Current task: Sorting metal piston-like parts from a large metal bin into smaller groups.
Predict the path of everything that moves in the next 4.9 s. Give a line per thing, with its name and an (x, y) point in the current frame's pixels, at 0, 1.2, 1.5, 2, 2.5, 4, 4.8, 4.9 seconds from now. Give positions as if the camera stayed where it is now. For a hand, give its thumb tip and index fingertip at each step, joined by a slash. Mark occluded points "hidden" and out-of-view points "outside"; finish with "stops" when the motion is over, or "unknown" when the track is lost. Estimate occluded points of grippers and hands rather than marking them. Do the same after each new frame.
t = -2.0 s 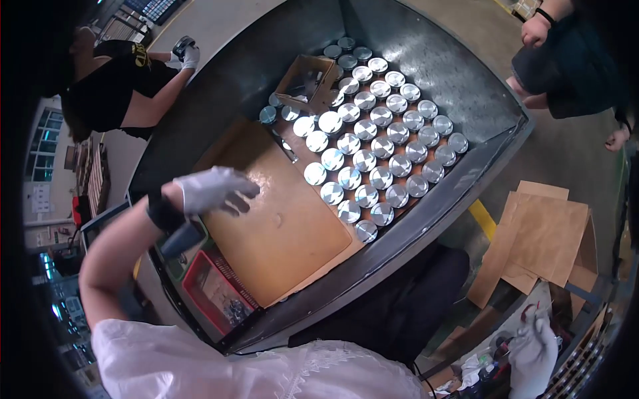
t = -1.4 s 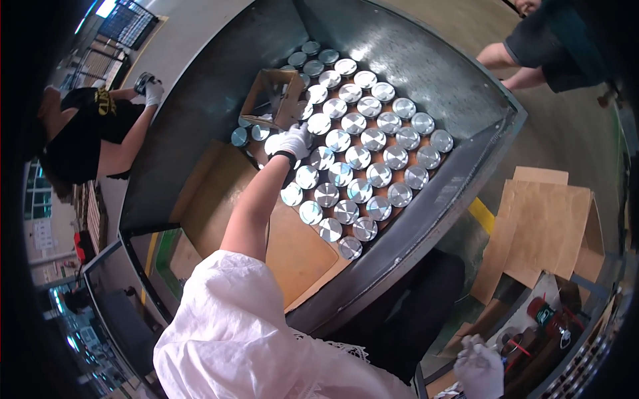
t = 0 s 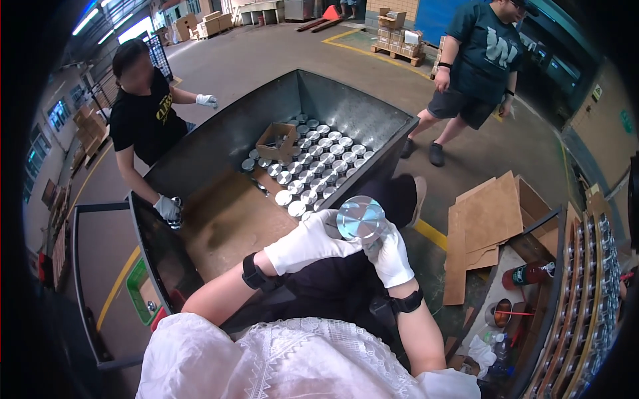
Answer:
shiny metal piston: (360, 220) (361, 198) (351, 188) (309, 157) hidden hidden hidden hidden
large cardboard sheet: (490, 213) (490, 213) (490, 213) (490, 213) (490, 213) (486, 171) (485, 125) (484, 134)
creased cardboard sheet with torn edge: (457, 259) (457, 259) (457, 259) (457, 259) (457, 259) hidden (481, 231) (479, 232)
left hand: (363, 245)/(355, 215) (345, 188)/(350, 193) (343, 189)/(342, 186) (302, 175)/(302, 170) (280, 166)/(285, 164) (428, 180)/(438, 194) (414, 144)/(433, 149) (415, 144)/(434, 149)
right hand: (384, 219)/(371, 212) (381, 189)/(371, 200) (376, 193)/(355, 202) (432, 216)/(409, 214) (495, 261)/(508, 261) (455, 241)/(460, 241) (492, 262)/(491, 266) (482, 264)/(485, 270)

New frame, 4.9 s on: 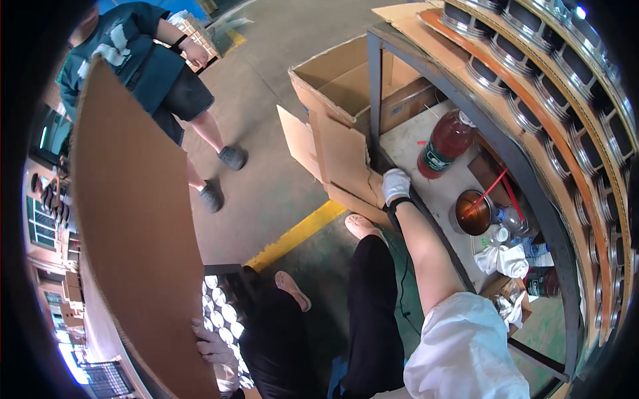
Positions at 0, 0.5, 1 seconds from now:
large cardboard sheet: (140, 234) (103, 262) hidden
creased cardboard sheet with torn edge: (337, 160) (343, 168) (346, 177)
left hand: (169, 329)/(174, 305) (151, 346)/(148, 323) (140, 368)/(133, 347)
right hand: (381, 179)/(391, 177) (365, 146)/(360, 129) (348, 146)/(357, 146)

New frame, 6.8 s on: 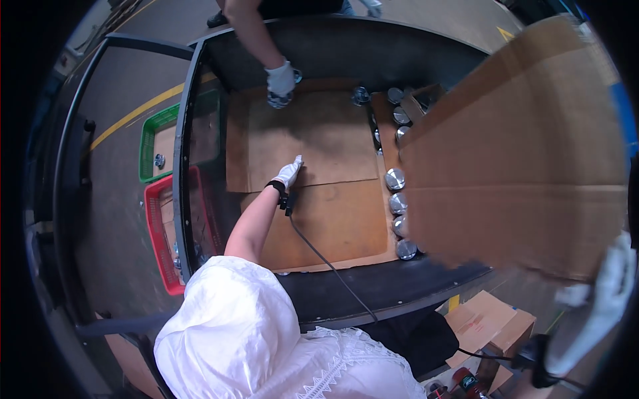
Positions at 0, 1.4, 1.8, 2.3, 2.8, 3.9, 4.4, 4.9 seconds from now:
creased cardboard sheet with torn edge: (514, 165) (356, 241) (470, 247) (374, 239) (324, 229) stops
left hand: (301, 155)/(302, 165) (284, 161)/(296, 166) (295, 160)/(305, 166) (295, 149)/(304, 165) (289, 151)/(294, 165) (322, 204)/(304, 171) (325, 207)/(306, 174) (328, 207)/(307, 173)
right hand: (598, 257)/(614, 232) (431, 216)/(413, 205) (502, 209)/(490, 215) (405, 189)/(393, 178) (384, 212)/(381, 204) (385, 217)/(390, 210) (381, 215)/(382, 214) (388, 213)/(387, 214)

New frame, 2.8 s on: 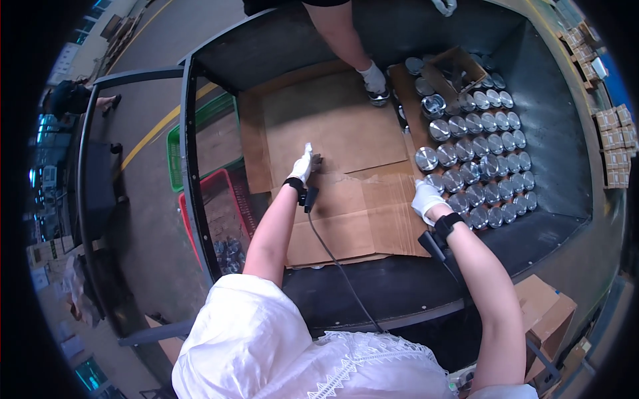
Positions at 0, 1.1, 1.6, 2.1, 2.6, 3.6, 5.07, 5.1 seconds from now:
creased cardboard sheet with torn edge: (354, 219) (360, 219) (358, 220) (359, 220) (357, 222) (371, 234) stops
left hand: (309, 142)/(319, 155) (352, 192)/(329, 159) (355, 194)/(331, 162) (359, 195)/(332, 161) (361, 195)/(332, 162) (354, 194)/(325, 163) (374, 204)/(371, 186) (390, 216)/(389, 194)
right hand: (416, 196)/(413, 188) (420, 199)/(425, 192) (416, 197)/(417, 196) (423, 195)/(423, 195) (418, 202)/(418, 196) (514, 235)/(509, 240) (518, 332)/(516, 326) (515, 335)/(513, 328)

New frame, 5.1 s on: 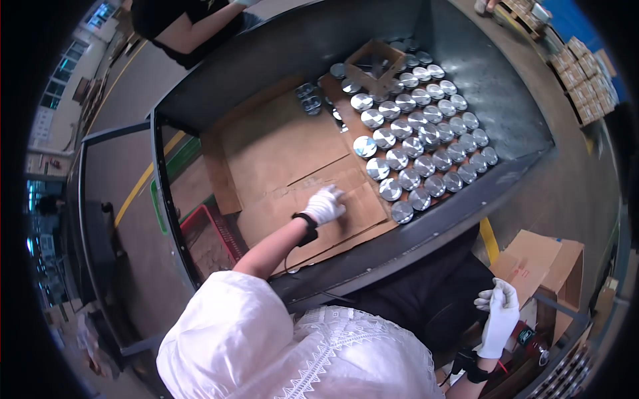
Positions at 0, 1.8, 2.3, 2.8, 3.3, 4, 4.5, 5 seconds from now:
white work glove: hidden hidden hidden hidden hidden (406, 199) (368, 218) (372, 219)

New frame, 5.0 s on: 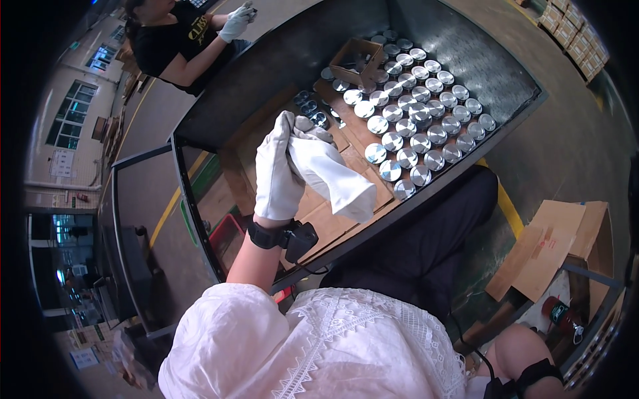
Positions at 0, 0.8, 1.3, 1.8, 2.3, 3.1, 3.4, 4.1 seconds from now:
white work glove: (329, 175) (331, 179) (330, 180) (366, 172) (445, 178) (486, 178) (489, 192) hidden
left hand: (281, 117)/(299, 127) (277, 124)/(294, 131) (277, 125)/(294, 131) (314, 105)/(342, 114) (436, 125)/(445, 134) (491, 206)/(488, 196) (488, 226)/(482, 218) (479, 275)/(478, 267)

